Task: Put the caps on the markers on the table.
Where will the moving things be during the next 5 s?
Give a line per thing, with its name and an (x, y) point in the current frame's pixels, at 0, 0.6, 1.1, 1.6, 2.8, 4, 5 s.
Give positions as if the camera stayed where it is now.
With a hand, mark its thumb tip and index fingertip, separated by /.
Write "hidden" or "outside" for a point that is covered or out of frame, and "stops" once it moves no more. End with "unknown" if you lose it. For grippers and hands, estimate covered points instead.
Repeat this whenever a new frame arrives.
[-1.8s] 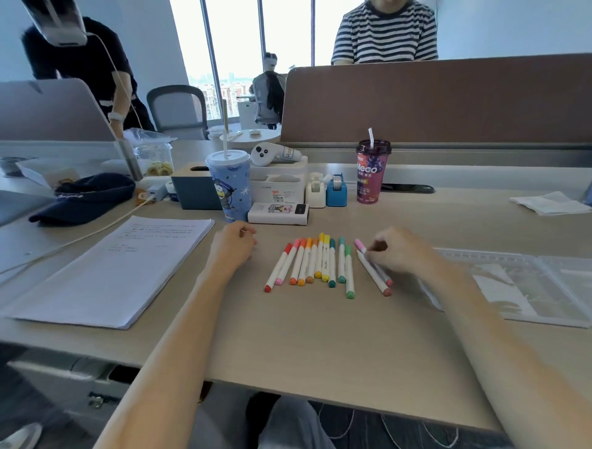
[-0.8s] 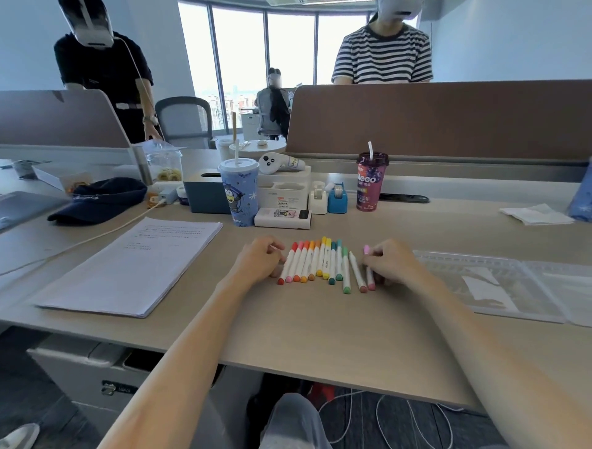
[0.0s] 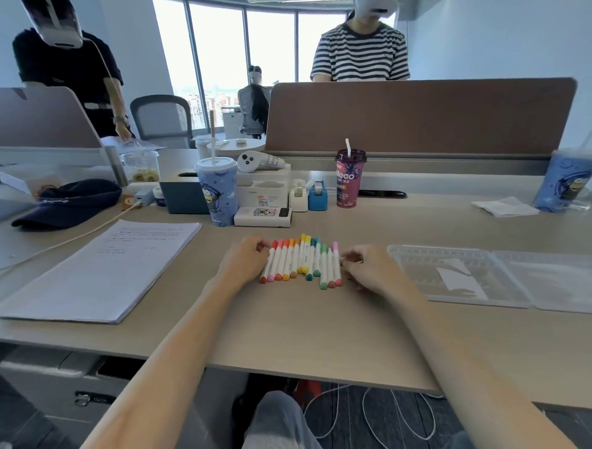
left hand: (263, 246)/(272, 245) (271, 250)/(277, 248) (299, 260)/(306, 250) (252, 245)/(260, 236) (311, 257)/(323, 253) outside outside
right hand: (344, 255)/(336, 253) (347, 271)/(334, 257) (332, 268)/(321, 257) (333, 263)/(327, 254) (332, 283)/(335, 270) outside outside

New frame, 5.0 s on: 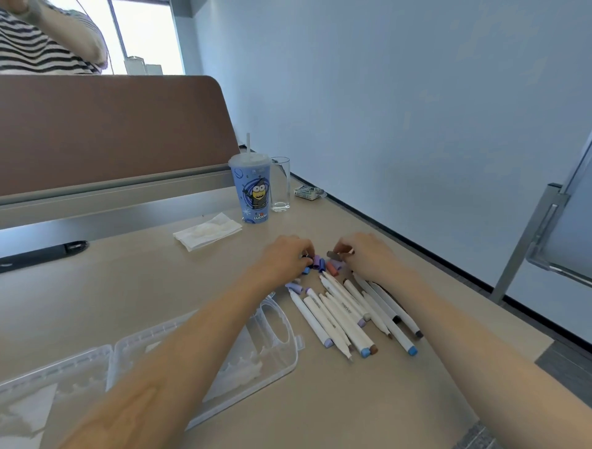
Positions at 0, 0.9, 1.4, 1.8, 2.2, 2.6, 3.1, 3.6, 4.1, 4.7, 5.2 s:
white marker with lavender end: (311, 318) (311, 318) (311, 318) (311, 318) (311, 318) (311, 318) (311, 318) (311, 318) (311, 318) (311, 318) (301, 283)
lavender marker cap: (294, 287) (294, 287) (294, 287) (294, 287) (294, 287) (294, 287) (294, 287) (297, 286) (283, 262) (277, 276) (269, 280)
left hand: (309, 256)/(312, 253) (282, 257)/(284, 253) (293, 257)/(298, 252) (337, 267)/(346, 267) (342, 272)/(353, 272) (315, 264)/(329, 271) (276, 270)/(288, 267) (304, 283)/(305, 275) (301, 261)/(298, 260) (280, 279)/(283, 283) (263, 276)/(272, 281)
right hand: (344, 255)/(335, 252) (375, 245)/(356, 242) (380, 270)/(369, 267) (401, 306)/(394, 290) (401, 298)/(394, 293) (404, 302)/(393, 300) (328, 265)/(319, 263) (327, 270)/(318, 269) (321, 285)/(320, 288) (303, 283)/(300, 300) (297, 292)/(302, 298)

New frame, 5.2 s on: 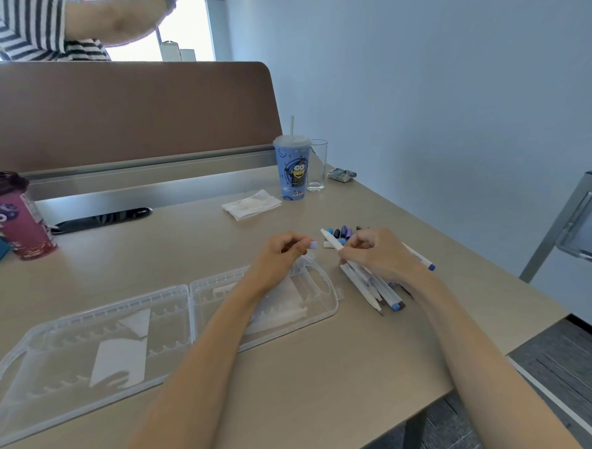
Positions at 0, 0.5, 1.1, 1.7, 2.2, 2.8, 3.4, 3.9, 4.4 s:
white marker with lavender end: (340, 248) (352, 241) (359, 245) (347, 278) (341, 285) stops
lavender marker cap: (312, 244) (307, 239) (333, 244) (336, 258) (331, 263) stops
white marker with beige end: hidden hidden hidden hidden (397, 274) (399, 273) (383, 236) (394, 249) (397, 247)
beige marker cap: (328, 245) (328, 245) (328, 245) (328, 245) (338, 243) (353, 238) (341, 237) (343, 243) (334, 232)
left hand: (309, 238)/(317, 243) (302, 233)/(312, 235) (327, 240)/(332, 246) (324, 234)/(327, 233) (341, 236)/(336, 234) (358, 240)/(364, 239) (344, 235)/(347, 234) (348, 243)/(352, 239) (339, 227)/(343, 236)
right hand: (339, 253)/(342, 259) (347, 247)/(343, 243) (346, 246)/(348, 245) (338, 271)/(343, 263) (391, 233)/(390, 238) (396, 261)/(393, 262) (388, 243)/(391, 245) (410, 250)/(403, 244) (412, 250)/(407, 243)

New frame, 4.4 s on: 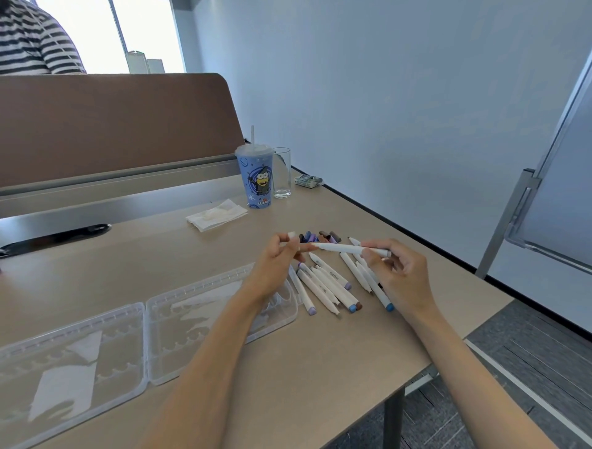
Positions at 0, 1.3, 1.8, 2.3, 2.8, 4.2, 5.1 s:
white marker with beige end: (352, 249) (347, 261) (347, 255) (356, 271) (356, 271) (356, 271) hidden
beige marker cap: (292, 238) (309, 251) (328, 245) (345, 255) (345, 255) (345, 255) hidden
left hand: (296, 234)/(301, 241) (312, 250)/(318, 249) (286, 230)/(296, 225) (291, 237)/(300, 235) (319, 229)/(316, 232) (303, 243)/(300, 239) (305, 232)/(304, 234)
right hand: (365, 251)/(359, 245) (352, 265)/(347, 260) (348, 260)/(357, 258) (349, 249)/(356, 253) (371, 241)/(368, 238) (372, 240)/(368, 237) (370, 298)/(376, 281)

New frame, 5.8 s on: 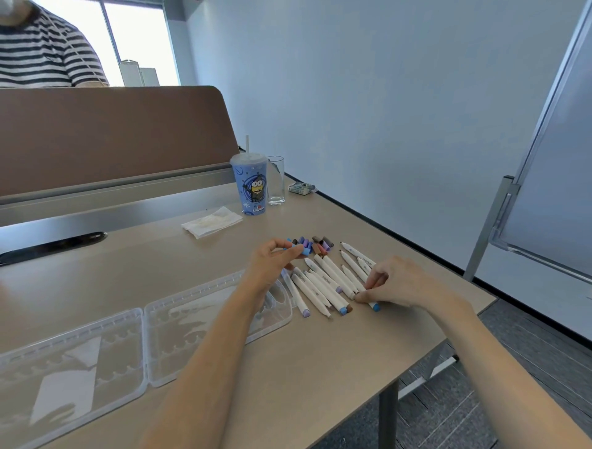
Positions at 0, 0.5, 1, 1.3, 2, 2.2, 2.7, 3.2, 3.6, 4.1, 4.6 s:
white marker with light blue end: (326, 293) (326, 293) (326, 293) (323, 289) (330, 279) (328, 272) (331, 274) (333, 270) (329, 263) (320, 283) (322, 287)
light blue marker cap: (289, 243) (286, 243) (287, 250) (290, 250) (291, 251) (290, 247) (289, 243) (293, 244) (302, 248) (304, 270) (303, 270)
white marker with bright blue end: (361, 288) (351, 263) hidden hidden hidden hidden hidden hidden hidden hidden hidden
left hand: (301, 242)/(297, 246) (286, 242)/(285, 239) (286, 243)/(283, 242) (289, 244)/(285, 243) (288, 245)/(289, 242) (286, 241)/(286, 239) (290, 240)/(292, 239) (293, 241)/(296, 239) (301, 246)/(304, 243) (286, 245)/(292, 241) (290, 239)/(284, 241)
right hand: (352, 297)/(364, 293) (358, 277)/(362, 273) (332, 286)/(340, 288) (328, 297)/(330, 290) (330, 282)/(334, 293) (329, 277)/(328, 277) (334, 275)/(330, 268) (336, 273)/(335, 266) (334, 263)/(324, 257) (324, 282)/(329, 290) (327, 253)/(329, 261)

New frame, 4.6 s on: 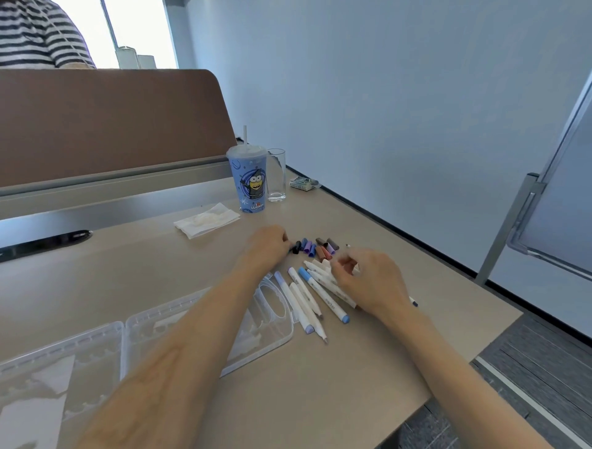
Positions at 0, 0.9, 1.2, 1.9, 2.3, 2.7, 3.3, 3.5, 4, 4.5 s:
white marker with bright blue end: hidden (370, 284) (370, 284) (367, 290) (368, 291) (371, 291) (346, 275) (346, 275) (345, 275) (355, 278)
bright blue marker cap: hidden (299, 279) (299, 279) (299, 276) (297, 278) (303, 278) (299, 271) (297, 269) (303, 273) (326, 261)
left hand: (291, 241)/(285, 243) (300, 279)/(304, 275) (298, 281)/(302, 277) (294, 275)/(300, 269) (292, 277)/(301, 268) (300, 282)/(302, 275) (289, 270)/(297, 265) (287, 268)/(295, 263) (293, 271)/(304, 267) (324, 260)/(334, 253)
right hand: (333, 260)/(334, 268) (377, 267)/(365, 264) (382, 275)/(371, 274) (360, 293)/(365, 283) (377, 266)/(373, 281) (368, 295)/(370, 289) (353, 282)/(345, 275) (352, 283)/(344, 275) (342, 280)/(337, 264) (352, 281)/(350, 273)

